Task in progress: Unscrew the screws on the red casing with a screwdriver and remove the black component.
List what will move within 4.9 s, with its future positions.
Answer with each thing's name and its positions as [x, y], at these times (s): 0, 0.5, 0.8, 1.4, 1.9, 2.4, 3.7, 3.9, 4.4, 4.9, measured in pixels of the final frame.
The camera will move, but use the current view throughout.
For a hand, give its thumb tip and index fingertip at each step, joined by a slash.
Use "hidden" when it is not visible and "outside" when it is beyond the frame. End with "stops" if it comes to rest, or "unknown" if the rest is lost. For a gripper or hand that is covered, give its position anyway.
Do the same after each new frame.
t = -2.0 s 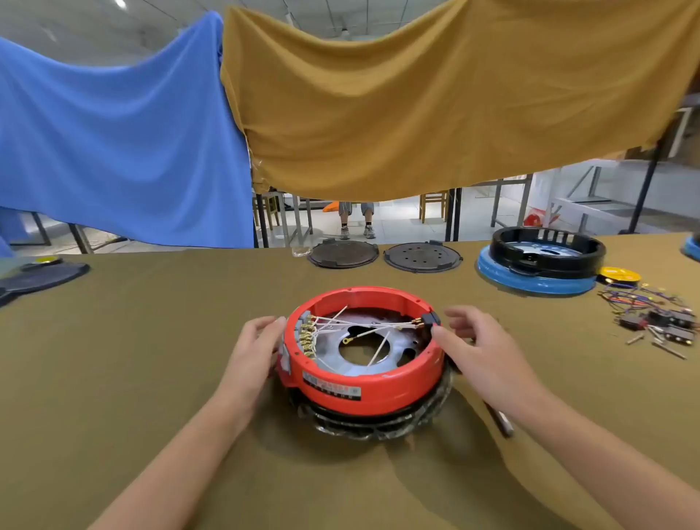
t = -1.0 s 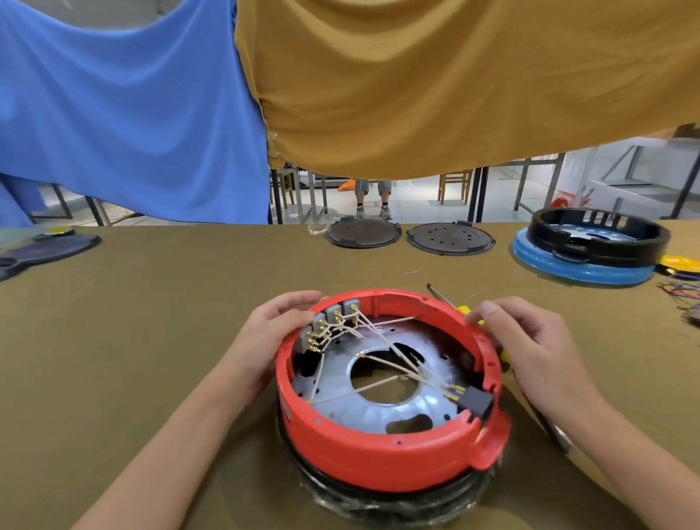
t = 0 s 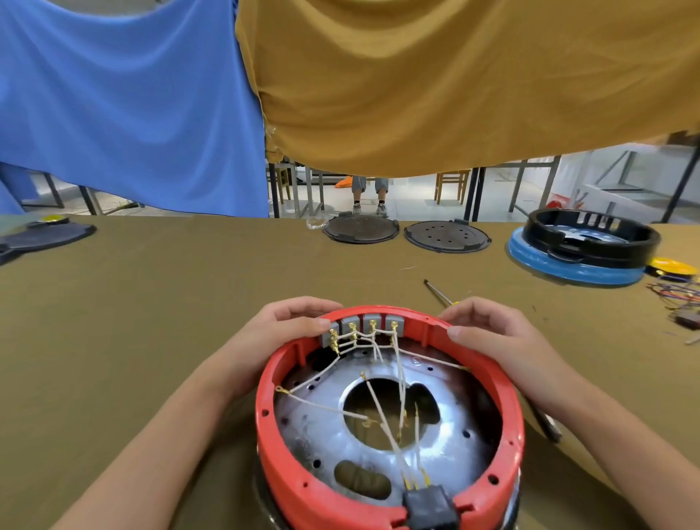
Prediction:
red round appliance casing: [389, 424] [387, 430] [387, 429] [387, 426] [385, 422] [390, 407] [398, 400] [392, 383] [414, 384] [427, 394]
left hand: [330, 327]/[343, 313] [331, 326]/[344, 314] [330, 324]/[345, 313] [330, 323]/[340, 315] [331, 319]/[329, 311] [324, 329]/[339, 303] [308, 347]/[311, 337] [325, 308]/[333, 297] [337, 306]/[352, 293] [347, 302]/[366, 292]
right hand: [449, 332]/[438, 326] [434, 338]/[427, 321] [373, 337]/[377, 337] [395, 322]/[385, 321] [409, 320]/[403, 304] [405, 336]/[401, 323] [421, 324]/[411, 310] [432, 311]/[449, 324] [351, 312]/[347, 312] [350, 320]/[350, 331]

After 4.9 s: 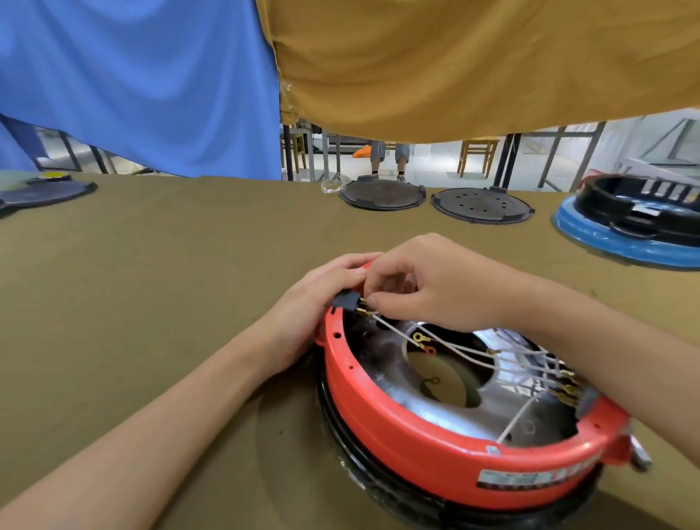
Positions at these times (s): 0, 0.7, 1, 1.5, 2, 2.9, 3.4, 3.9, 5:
red round appliance casing: [465, 393] [466, 390] [437, 381] [413, 369] [459, 412] [413, 439] [398, 440] [391, 438] [387, 446]
slim silver screwdriver: [638, 452] [638, 452] [638, 452] [667, 440] outside [511, 302] [527, 304] [518, 314] [524, 329]
white wire with ring terminal: [398, 332] [398, 332] [398, 332] [398, 332] [398, 332] [398, 332] [398, 332] [398, 332] [406, 401]
left hand: [367, 275]/[391, 264] [364, 274]/[389, 265] [354, 278]/[375, 264] [352, 277]/[366, 264] [376, 290]/[386, 285] [376, 299]/[385, 280] [385, 299]/[409, 298] [407, 320]/[416, 319] [426, 328]/[415, 325]
right hand: [371, 298]/[370, 311] [369, 298]/[376, 314] [476, 194]/[460, 207] [577, 379]/[602, 396] [640, 288]/[650, 323] [460, 297]/[452, 304] [469, 296]/[459, 302] [463, 308]/[464, 312] [456, 315]/[462, 306]

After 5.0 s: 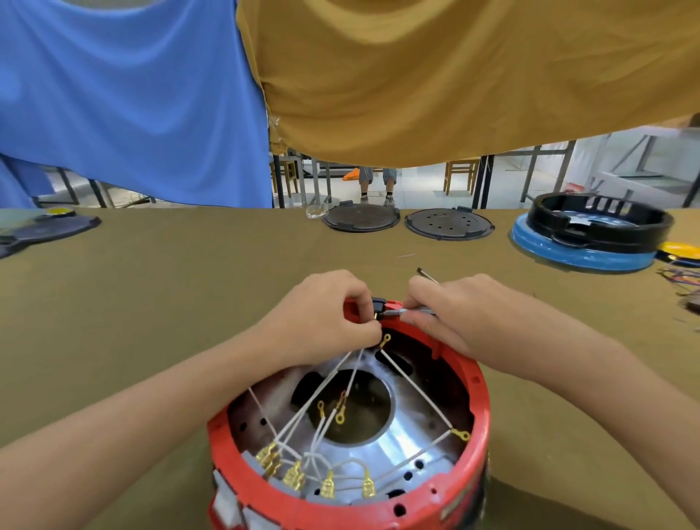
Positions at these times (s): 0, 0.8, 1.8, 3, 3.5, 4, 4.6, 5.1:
white wire with ring terminal: [353, 375] [337, 373] [339, 369] stops
right hand: [396, 313]/[406, 307] [411, 305]/[410, 311] [410, 312]/[404, 316] [415, 304]/[410, 311] [399, 323]/[401, 316] [402, 313]/[385, 305] [403, 312]/[386, 309] [411, 302]/[396, 307]

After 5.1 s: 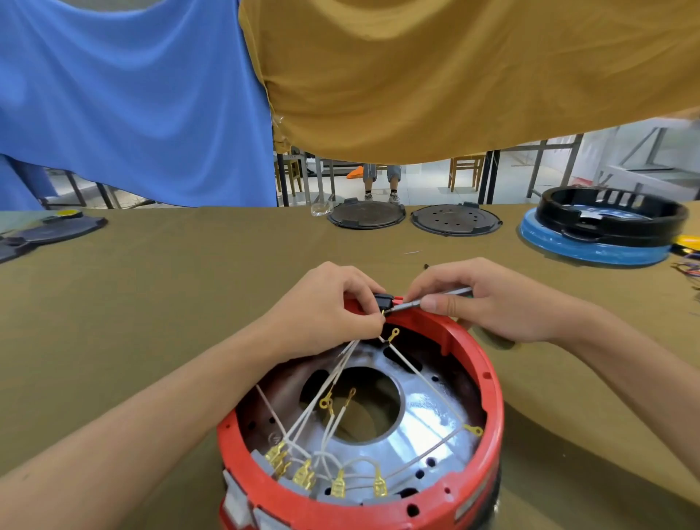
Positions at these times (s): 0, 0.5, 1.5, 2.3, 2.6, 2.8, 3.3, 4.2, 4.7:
red round appliance casing: [359, 417] [365, 415] [363, 416] [363, 407] [363, 407] [363, 407] [363, 407] [372, 409] [372, 419]
slim silver screwdriver: [429, 299] [429, 305] [429, 307] [431, 289] [427, 269] [424, 255] [409, 270] [470, 266] [433, 301]
white wire with ring terminal: [343, 365] [348, 373] [348, 372] [330, 322] [360, 305] [380, 294] [400, 316] hidden hidden
left hand: [379, 323]/[382, 331] [385, 319]/[382, 329] [382, 329]/[380, 338] [382, 281]/[372, 285] [372, 251]/[369, 263] [367, 264]/[368, 266] [385, 276]/[381, 270] [353, 306]/[373, 293] [362, 310]/[372, 297]
right hand: [420, 298]/[404, 304] [415, 304]/[398, 308] [418, 305]/[404, 308] [433, 281]/[417, 285] [433, 274]/[420, 262] [426, 266]/[403, 256] [379, 298]/[386, 293] [466, 263]/[460, 275] [423, 305]/[407, 301]

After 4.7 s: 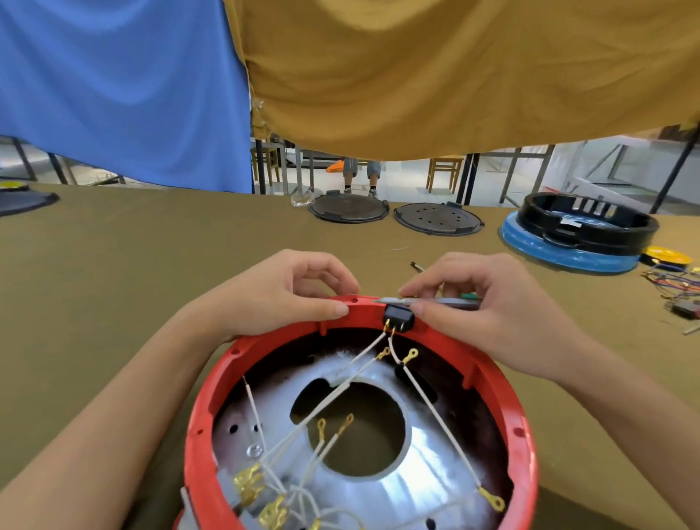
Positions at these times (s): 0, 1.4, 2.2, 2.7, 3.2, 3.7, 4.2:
slim silver screwdriver: [427, 302] [435, 314] [431, 312] [427, 311] [414, 253] [460, 245] [483, 265]
short white wire with ring terminal: [366, 350] [357, 350] [359, 352] [353, 343] [375, 304] [400, 275] [459, 309]
left hand: [347, 309]/[359, 294] [389, 332]/[383, 335] [387, 333]/[379, 342] [383, 328]/[372, 335] [392, 283]/[389, 288] [390, 281]/[385, 282] [347, 304]/[375, 295]
right hand: [415, 306]/[399, 300] [420, 314]/[411, 317] [415, 311]/[402, 317] [422, 308]/[407, 310] [412, 267]/[425, 296] [396, 292]/[448, 273] [453, 319]/[473, 296]

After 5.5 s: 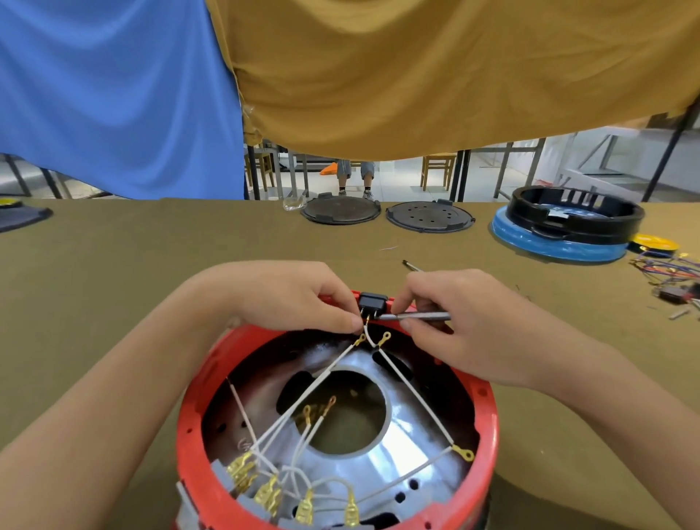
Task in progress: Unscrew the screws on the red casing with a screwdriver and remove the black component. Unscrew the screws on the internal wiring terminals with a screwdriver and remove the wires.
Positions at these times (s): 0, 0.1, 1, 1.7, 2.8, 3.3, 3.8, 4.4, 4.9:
red round appliance casing: [337, 419] [337, 417] [339, 418] [343, 427] [396, 405] [382, 422] stops
slim silver screwdriver: [413, 316] [410, 317] [409, 318] [402, 291] [428, 278] [440, 284] [428, 282] [423, 255] [412, 269]
left hand: [366, 323]/[364, 338] [369, 325]/[362, 341] [372, 321]/[369, 333] [254, 349]/[262, 325] [326, 275]/[337, 279] [327, 302]/[356, 290] [333, 305]/[354, 288] [395, 301]/[394, 299] [380, 317]/[382, 318]
right hand: [397, 318]/[391, 319] [396, 318]/[394, 319] [392, 320]/[388, 320] [397, 289]/[389, 291] [430, 272]/[425, 278] [426, 282]/[422, 285] [410, 280]/[406, 284] [407, 255]/[397, 271] [391, 274]/[393, 280]

